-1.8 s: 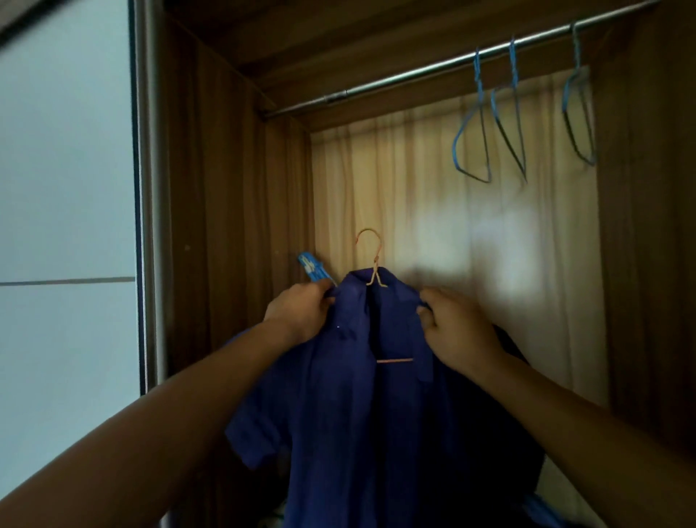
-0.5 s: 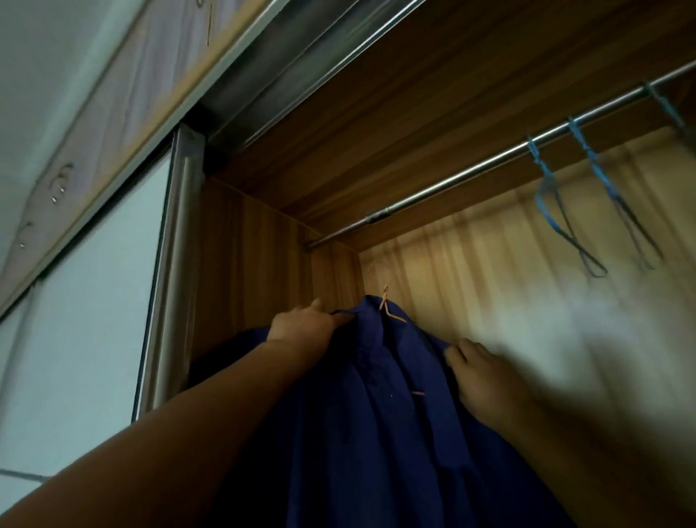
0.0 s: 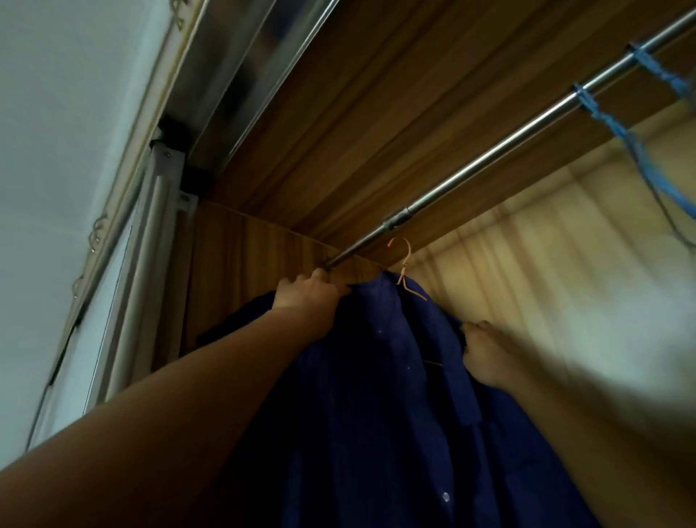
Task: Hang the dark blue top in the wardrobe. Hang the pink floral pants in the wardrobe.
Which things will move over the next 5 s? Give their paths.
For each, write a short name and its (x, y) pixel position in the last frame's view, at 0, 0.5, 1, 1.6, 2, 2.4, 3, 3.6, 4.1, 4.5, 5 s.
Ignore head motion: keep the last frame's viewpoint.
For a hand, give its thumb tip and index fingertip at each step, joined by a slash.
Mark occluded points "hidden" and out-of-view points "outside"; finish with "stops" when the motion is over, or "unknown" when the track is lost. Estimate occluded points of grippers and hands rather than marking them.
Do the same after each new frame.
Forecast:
dark blue shirt on an orange hanger: (386, 414) (365, 414) (380, 478) outside outside hidden hidden hidden hidden hidden hidden
left hand: (327, 309)/(348, 284) (297, 317)/(304, 305) (313, 380)/(308, 361) outside unknown
right hand: (467, 346)/(468, 339) (418, 322)/(418, 314) (404, 367)/(407, 365) outside unknown

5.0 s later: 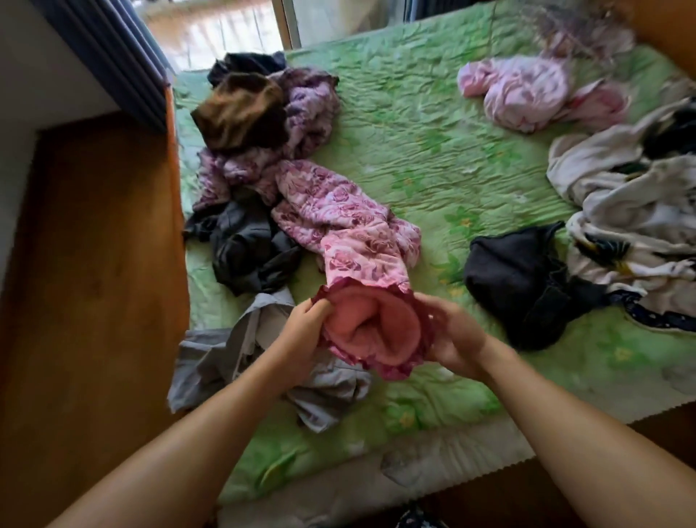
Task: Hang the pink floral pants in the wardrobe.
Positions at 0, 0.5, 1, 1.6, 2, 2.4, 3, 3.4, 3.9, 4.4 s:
pink floral pants: (353, 245) (338, 299) (302, 314) (287, 336) (305, 345) (314, 350) (305, 348) (293, 354) (302, 382) (304, 396)
left hand: (334, 310)/(349, 306) (250, 331)/(297, 363) (272, 355)/(277, 347) (238, 349)/(247, 359) (278, 350)/(284, 348) (287, 421)/(284, 420) (264, 327)/(265, 318) (277, 334)/(302, 305) (284, 377)/(293, 361) (243, 366)/(248, 352)
right hand: (408, 298)/(394, 307) (358, 346)/(346, 325) (339, 333)/(337, 348) (296, 344)/(293, 343) (303, 396)/(335, 407) (340, 302)/(352, 287) (317, 290)/(323, 285) (311, 343)/(308, 336) (335, 393)/(330, 366) (347, 360)/(349, 348)

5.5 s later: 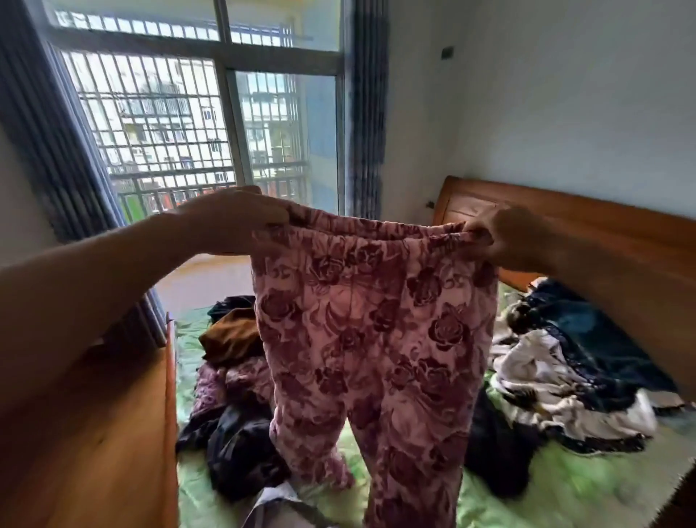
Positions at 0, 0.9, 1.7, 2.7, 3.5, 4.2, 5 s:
pink floral pants: (375, 354) (504, 309) outside hidden hidden hidden hidden
left hand: (287, 249)/(290, 229) (452, 180)/(429, 167) outside unknown
right hand: (453, 256)/(469, 250) outside outside unknown

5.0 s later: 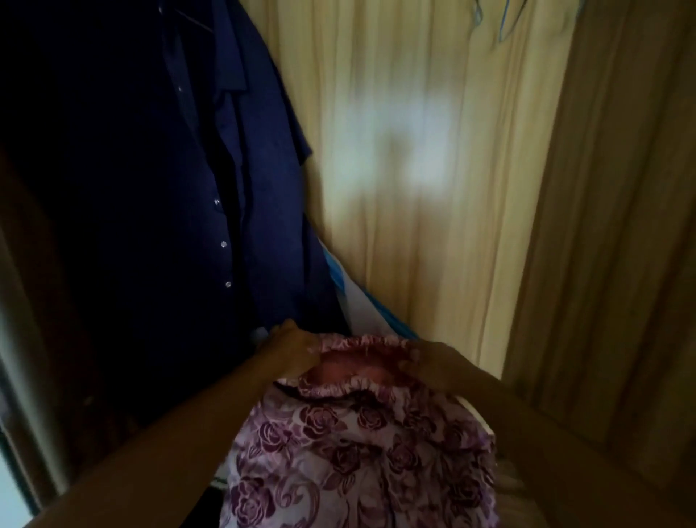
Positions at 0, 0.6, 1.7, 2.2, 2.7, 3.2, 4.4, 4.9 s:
pink floral pants: (364, 446) hidden hidden hidden (357, 359) (357, 359) (357, 359) (381, 459)
blue wire hanger: outside outside outside outside (622, 51) outside (309, 299) (326, 321)
left hand: (326, 352)/(320, 352) (378, 121)/(379, 126) (381, 27)/outside (381, 92)/(381, 68) (444, 226)/(442, 208) (426, 238)/(426, 220) (341, 259)/(329, 267) (362, 296)/(355, 301)
right hand: (391, 361)/(396, 348) (529, 69)/(550, 73) outside outside outside outside (409, 358)/(422, 357) (410, 302)/(405, 304)

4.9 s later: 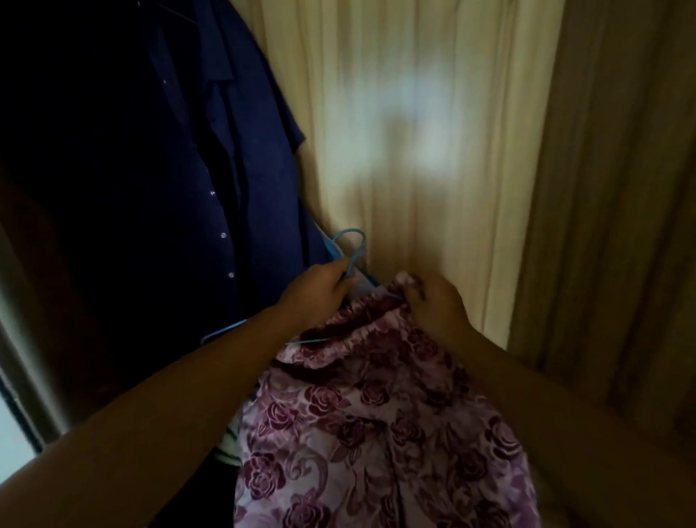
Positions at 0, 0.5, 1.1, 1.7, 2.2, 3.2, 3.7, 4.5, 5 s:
pink floral pants: (381, 430) (378, 411) (397, 400) (420, 346) (456, 268) (688, 13) outside (622, 85) (567, 175)
blue wire hanger: (326, 305) (358, 284) (443, 268) (443, 221) (444, 119) outside outside outside outside
left hand: (358, 278)/(351, 283) (372, 271)/(374, 251) (325, 319)/(322, 305) (381, 224)/(368, 231) (385, 144)/(381, 160) outside outside outside (443, 174)/(434, 169)
right hand: (406, 281)/(402, 283) (406, 302)/(412, 286) (467, 282)/(484, 282) (485, 254)/(506, 243) (551, 138)/(620, 121) unknown

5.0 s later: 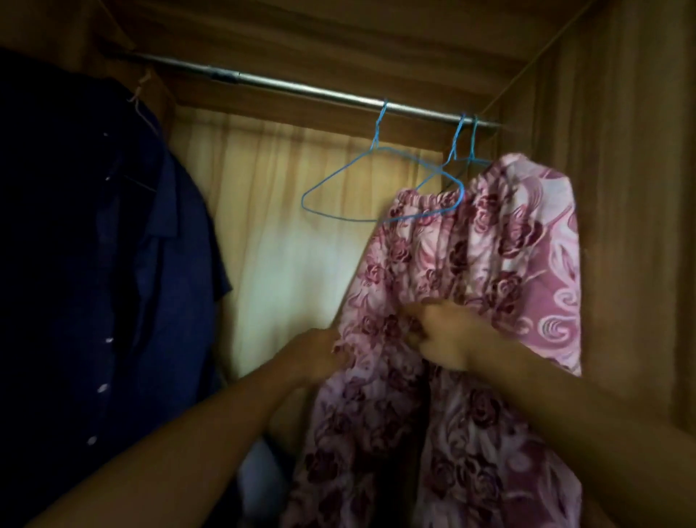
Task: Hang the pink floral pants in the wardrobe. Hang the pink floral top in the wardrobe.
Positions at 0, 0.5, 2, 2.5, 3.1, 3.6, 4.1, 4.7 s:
left hand: (352, 353)/(345, 345) outside unknown
right hand: (407, 336)/(403, 315) outside unknown

